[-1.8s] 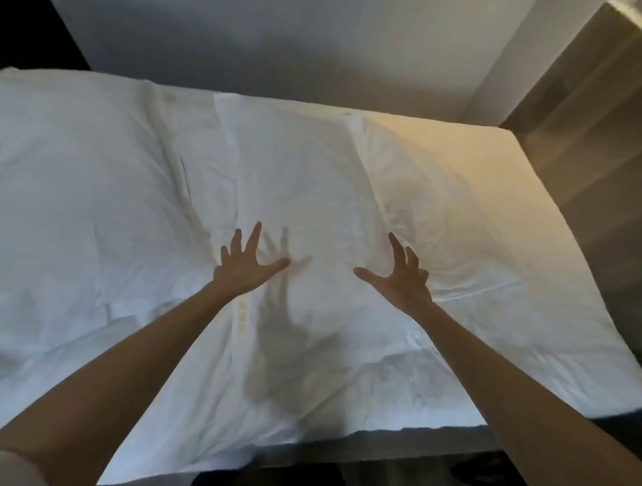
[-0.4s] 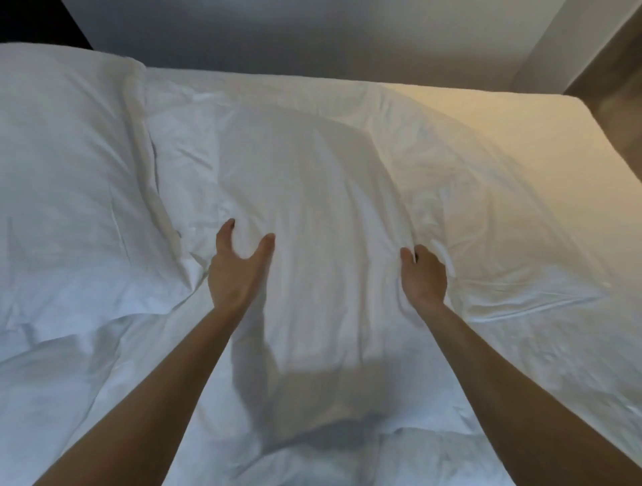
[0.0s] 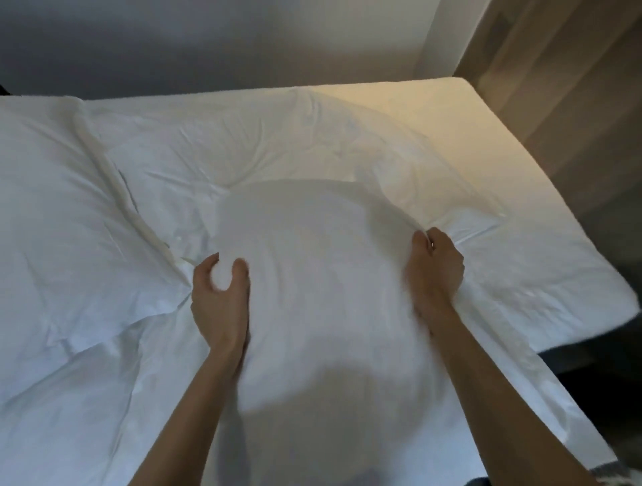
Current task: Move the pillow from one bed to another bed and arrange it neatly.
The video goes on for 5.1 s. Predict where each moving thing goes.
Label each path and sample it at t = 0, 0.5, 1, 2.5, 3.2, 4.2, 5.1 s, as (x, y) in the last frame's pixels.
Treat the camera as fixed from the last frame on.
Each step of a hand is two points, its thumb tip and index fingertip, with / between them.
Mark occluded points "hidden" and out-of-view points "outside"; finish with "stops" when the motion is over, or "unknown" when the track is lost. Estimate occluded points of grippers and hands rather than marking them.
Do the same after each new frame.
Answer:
white pillow: (331, 336) outside hidden hidden hidden hidden hidden
left hand: (235, 260)/(216, 253) (358, 372)/(338, 333) unknown
right hand: (422, 234)/(426, 257) outside unknown

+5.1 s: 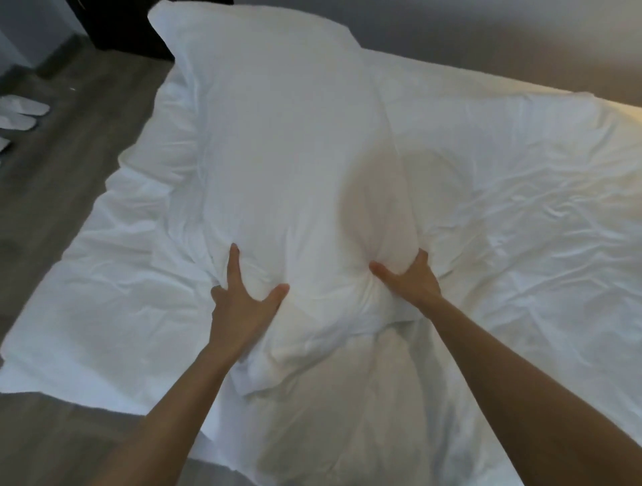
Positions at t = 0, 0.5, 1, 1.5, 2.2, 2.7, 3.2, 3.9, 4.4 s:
white pillow: (296, 180) (268, 195) outside outside (354, 354) outside hidden hidden hidden
left hand: (285, 282)/(231, 243) (247, 285)/(194, 252) outside outside/(234, 463) (319, 322)/(259, 287) (327, 353)/(276, 309) unknown
right hand: (368, 262)/(417, 251) (381, 261)/(413, 246) outside/(518, 444) (490, 485)/(507, 407) (396, 319)/(438, 303) (502, 376)/(529, 368) unknown

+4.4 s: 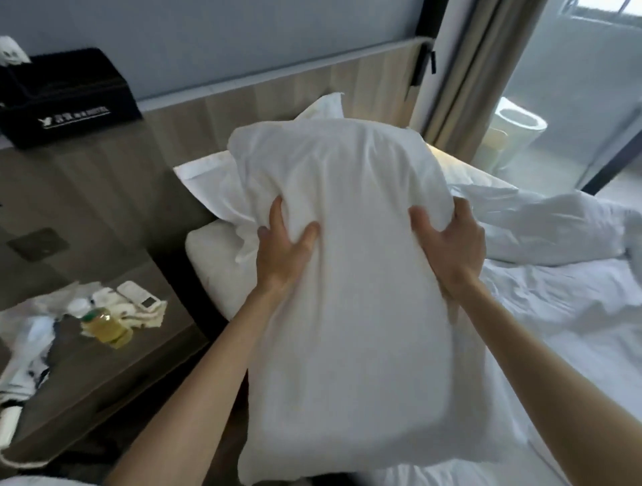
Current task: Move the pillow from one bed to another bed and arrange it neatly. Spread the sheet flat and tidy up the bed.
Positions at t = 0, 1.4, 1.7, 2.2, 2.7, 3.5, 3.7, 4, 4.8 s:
white pillow: (361, 296) outside hidden hidden hidden hidden hidden hidden hidden
right hand: (419, 206)/(443, 205) outside unknown

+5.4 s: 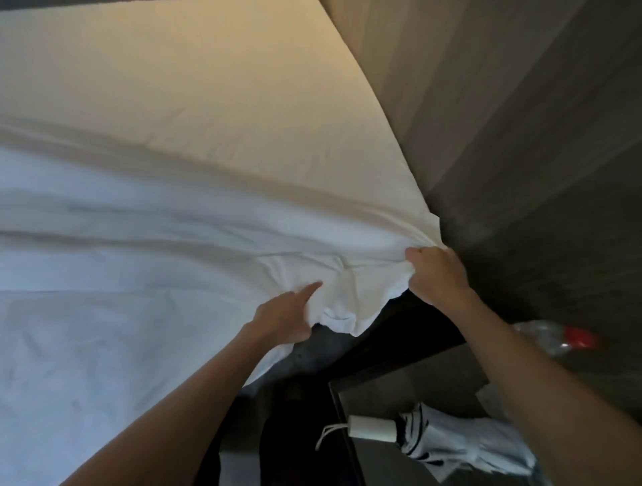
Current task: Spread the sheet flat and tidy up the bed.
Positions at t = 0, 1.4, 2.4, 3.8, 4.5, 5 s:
white duvet: (130, 281) (30, 220) (30, 220) (30, 220) (30, 220) outside

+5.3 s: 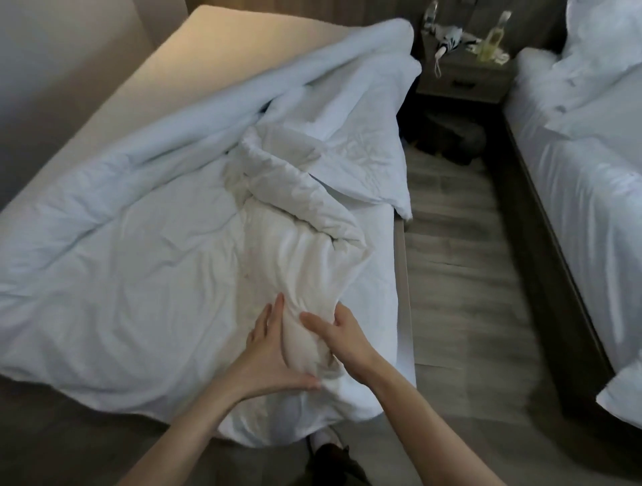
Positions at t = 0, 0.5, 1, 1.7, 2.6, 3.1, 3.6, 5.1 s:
white duvet: (231, 225) (3, 364) outside (252, 235) stops
left hand: (321, 383)/(275, 292) outside outside outside outside outside outside (205, 43)/(221, 43)
right hand: (301, 315)/(300, 305) outside/(94, 462) outside outside outside outside outside (195, 66)/(212, 65)

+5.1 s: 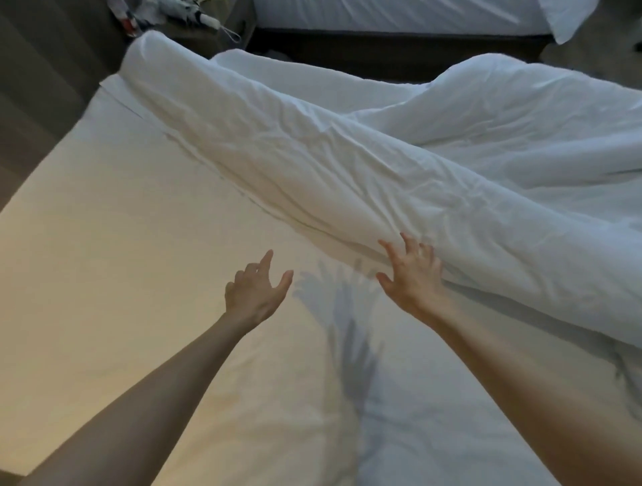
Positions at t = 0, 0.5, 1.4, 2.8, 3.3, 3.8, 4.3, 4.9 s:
white duvet: (471, 180) (400, 162) (375, 163) (423, 237) (423, 237) (423, 237) (423, 237) (205, 193)
left hand: (289, 268)/(267, 247) (307, 211)/(270, 200) (281, 203)/(267, 183) outside/(200, 474) outside/(11, 358) outside (24, 204)/(29, 193) (127, 190)/(113, 178)
right hand: (378, 271)/(382, 237) (353, 247)/(353, 209) (333, 257)/(351, 205) outside/(259, 477) (123, 410)/(120, 361) (42, 299)/(63, 265) (91, 264)/(122, 236) (153, 261)/(164, 234)

